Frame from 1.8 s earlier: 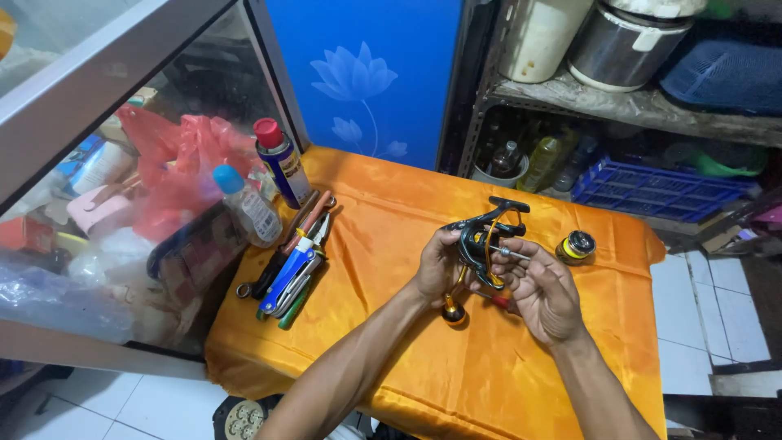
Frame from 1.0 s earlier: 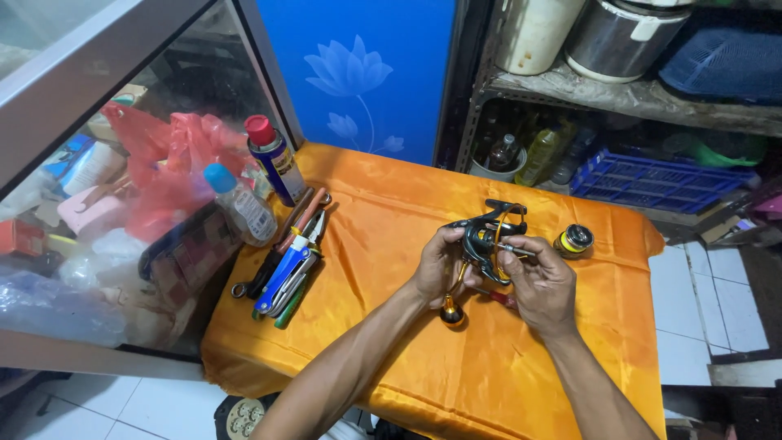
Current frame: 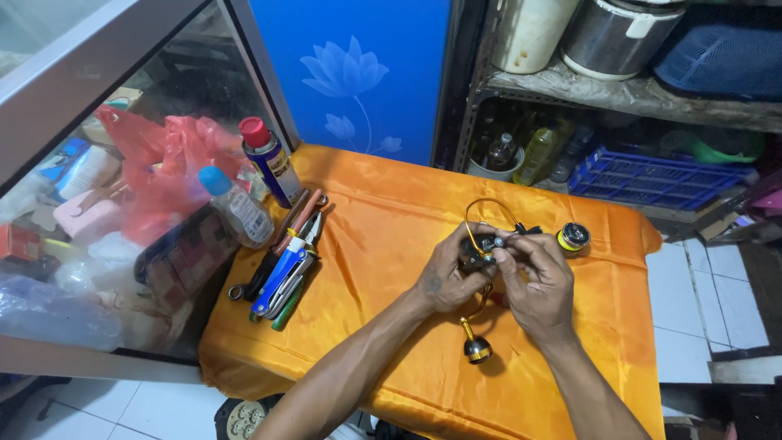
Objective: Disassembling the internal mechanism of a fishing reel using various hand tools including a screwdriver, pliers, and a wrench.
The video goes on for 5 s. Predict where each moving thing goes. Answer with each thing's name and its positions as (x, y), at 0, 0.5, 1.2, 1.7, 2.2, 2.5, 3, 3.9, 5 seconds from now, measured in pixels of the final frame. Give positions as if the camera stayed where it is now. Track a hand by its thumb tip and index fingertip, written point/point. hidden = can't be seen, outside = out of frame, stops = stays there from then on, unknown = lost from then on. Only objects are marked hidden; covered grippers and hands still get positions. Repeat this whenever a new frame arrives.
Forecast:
black and gold fishing reel: (480, 253) (485, 252) (483, 252) (478, 250) (457, 233) (448, 225) (449, 225) (468, 257) (470, 265)
red-handled screwdriver: (497, 298) (497, 298) (497, 298) (497, 298) (497, 298) (493, 297) (507, 290) (552, 264) (504, 236)
left hand: (500, 270)/(496, 228) (499, 261)/(494, 248) (492, 261)/(495, 247) (484, 269)/(497, 241) (457, 239)/(467, 216) (451, 231)/(455, 212) (455, 239)/(454, 209) (480, 270)/(477, 242) (477, 281)/(498, 232)
right hand: (497, 246)/(503, 237) (504, 247)/(504, 232) (500, 245)/(503, 237) (501, 251)/(503, 236) (523, 245)/(536, 242) (499, 302)/(506, 288) (519, 308)/(524, 308) (569, 279)/(566, 270) (515, 249)/(507, 241)

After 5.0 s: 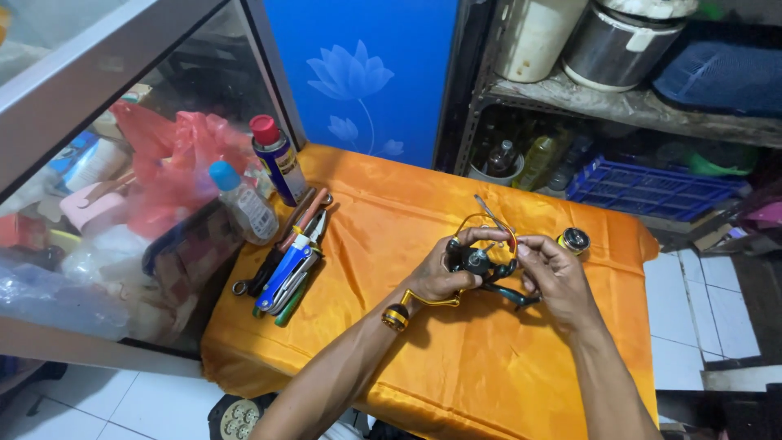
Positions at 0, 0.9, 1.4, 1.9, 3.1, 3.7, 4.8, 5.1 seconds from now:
black and gold fishing reel: (477, 263) (445, 240) (449, 255) (453, 257) (439, 235) (441, 231) (465, 254) (470, 260)
red-handled screwdriver: (510, 236) (482, 226) (487, 271) (491, 275) (474, 220) (472, 218) (495, 239) (498, 242)
left hand: (483, 279)/(505, 231) (441, 242)/(479, 209) (431, 259)/(486, 247) (436, 261)/(489, 253) (433, 236)/(468, 189) (439, 237)/(463, 187) (467, 266)/(492, 218) (469, 272)/(497, 227)
right hand: (520, 249)/(512, 242) (546, 300)/(529, 290) (508, 215)/(497, 211) (502, 228)/(497, 226) (504, 260)/(508, 234) (511, 274)/(500, 253) (509, 256)/(506, 250) (511, 261)/(507, 253)

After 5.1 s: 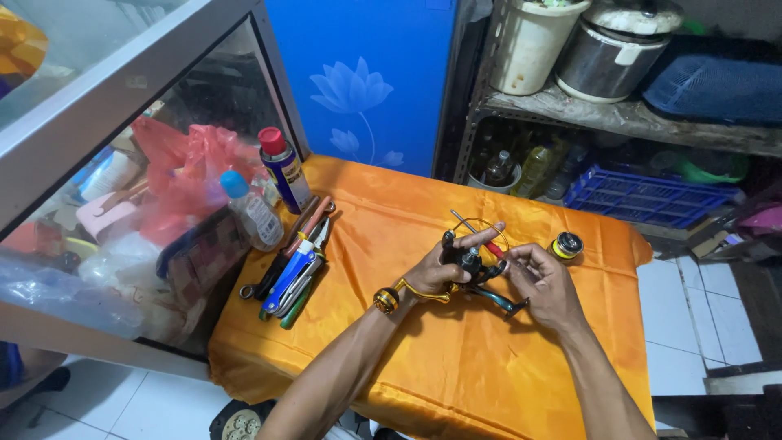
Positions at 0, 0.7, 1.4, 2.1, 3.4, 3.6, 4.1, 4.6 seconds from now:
black and gold fishing reel: (467, 265) (457, 250) (459, 257) (467, 250) stops
red-handled screwdriver: (494, 248) (568, 237) (497, 222) (497, 233) (524, 259) (524, 260) (514, 265) (524, 270)
left hand: (466, 277)/(492, 233) (481, 267)/(474, 226) (489, 267)/(451, 205) (450, 223)/(489, 221) (452, 215)/(482, 219) (452, 216)/(482, 219) (456, 221)/(477, 223) (458, 224)/(479, 221)
right hand: (507, 266)/(502, 258) (576, 256)/(578, 247) (484, 251)/(486, 248) (479, 251)/(482, 249) (546, 279)/(550, 254) (544, 281)/(552, 258) (562, 274)/(548, 272) (533, 287)/(525, 260)

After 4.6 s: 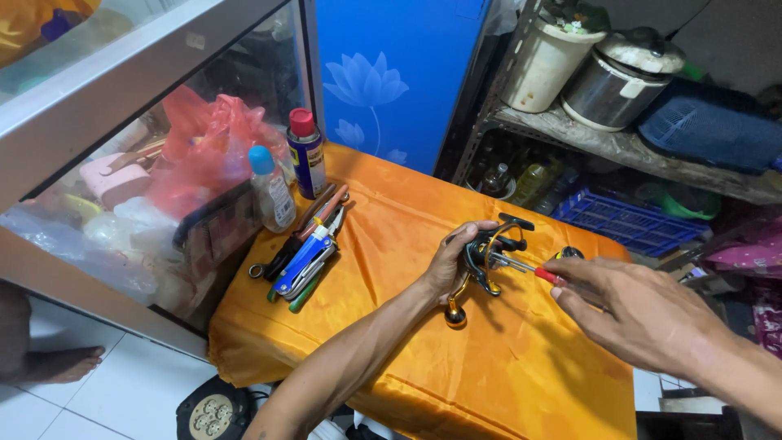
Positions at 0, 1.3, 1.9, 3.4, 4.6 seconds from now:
red-handled screwdriver: (546, 275) (538, 261) (535, 261) (533, 261) (580, 244)
left hand: (477, 226)/(496, 226) (472, 224)/(482, 233) stops
right hand: (557, 292)/(546, 266) (535, 270)/(574, 277) (548, 262)/(574, 265) (551, 258)/(573, 262) (567, 260)/(558, 248)

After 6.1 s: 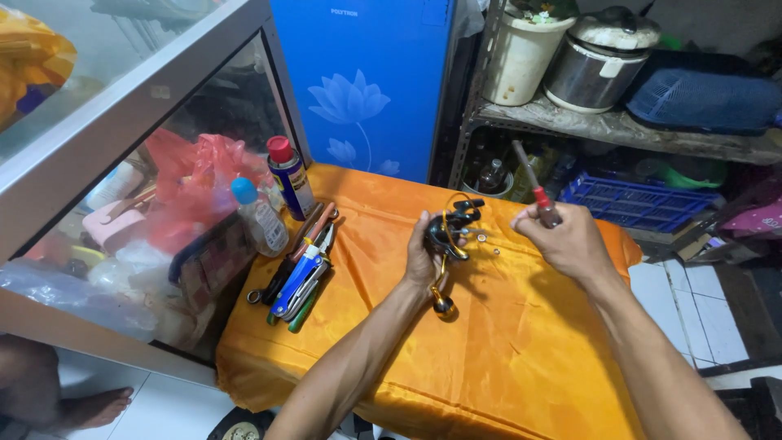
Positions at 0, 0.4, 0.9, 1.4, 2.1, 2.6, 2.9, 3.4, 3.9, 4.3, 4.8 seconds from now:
black and gold fishing reel: (445, 233) (439, 230) (441, 232) (445, 243) (468, 252) stops
red-handled screwdriver: (541, 197) (508, 252) (526, 249) (492, 285) hidden hidden hidden hidden hidden hidden hidden
left hand: (425, 212)/(446, 211) (419, 211)/(440, 205) (419, 210)/(444, 209) (433, 219)/(458, 225) (457, 226)/(473, 231) (459, 223)/(474, 234) (460, 223)/(473, 235) (464, 227)/(477, 238) stops
right hand: (517, 228)/(519, 225) (501, 268)/(510, 275) (515, 269)/(518, 262) (495, 299)/(496, 288) (470, 274)/(486, 237) (477, 271)/(483, 249) (479, 273)/(483, 249) (479, 276)/(489, 257) (479, 275)/(484, 253) (483, 262)/(486, 253) (483, 264)/(485, 257)

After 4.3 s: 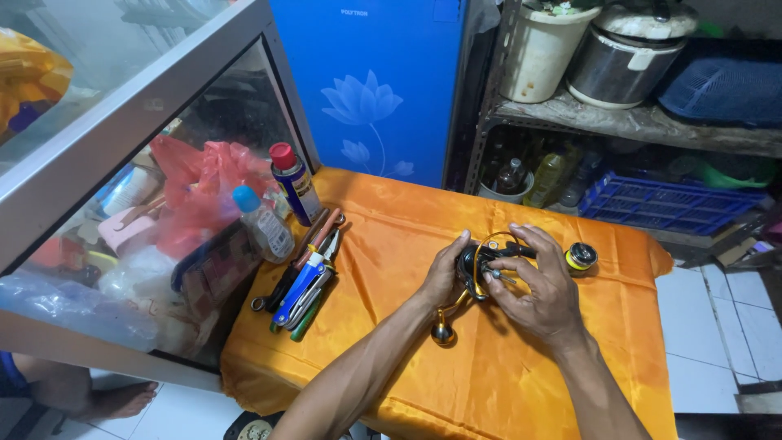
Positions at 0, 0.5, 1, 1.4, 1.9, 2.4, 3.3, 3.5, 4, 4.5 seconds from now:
black and gold fishing reel: (477, 265) (479, 267) (477, 263) (478, 264) (480, 262) (489, 259) (490, 273) stops
left hand: (470, 229)/(485, 244) (475, 232)/(490, 247) (472, 229)/(488, 245) (474, 228)/(494, 250) (462, 228)/(493, 261) (461, 231)/(508, 255) (500, 293)/(506, 260) (485, 304)/(516, 268) (492, 301)/(509, 270) (490, 300)/(508, 273)
right hand: (489, 274)/(493, 264) (491, 275)/(493, 268) (491, 270)/(495, 263) (486, 273)/(493, 261) (485, 275)/(499, 252) (496, 267)/(517, 235) (505, 287)/(500, 263) (508, 294)/(500, 273) (512, 290)/(505, 277) (505, 291)/(502, 276)

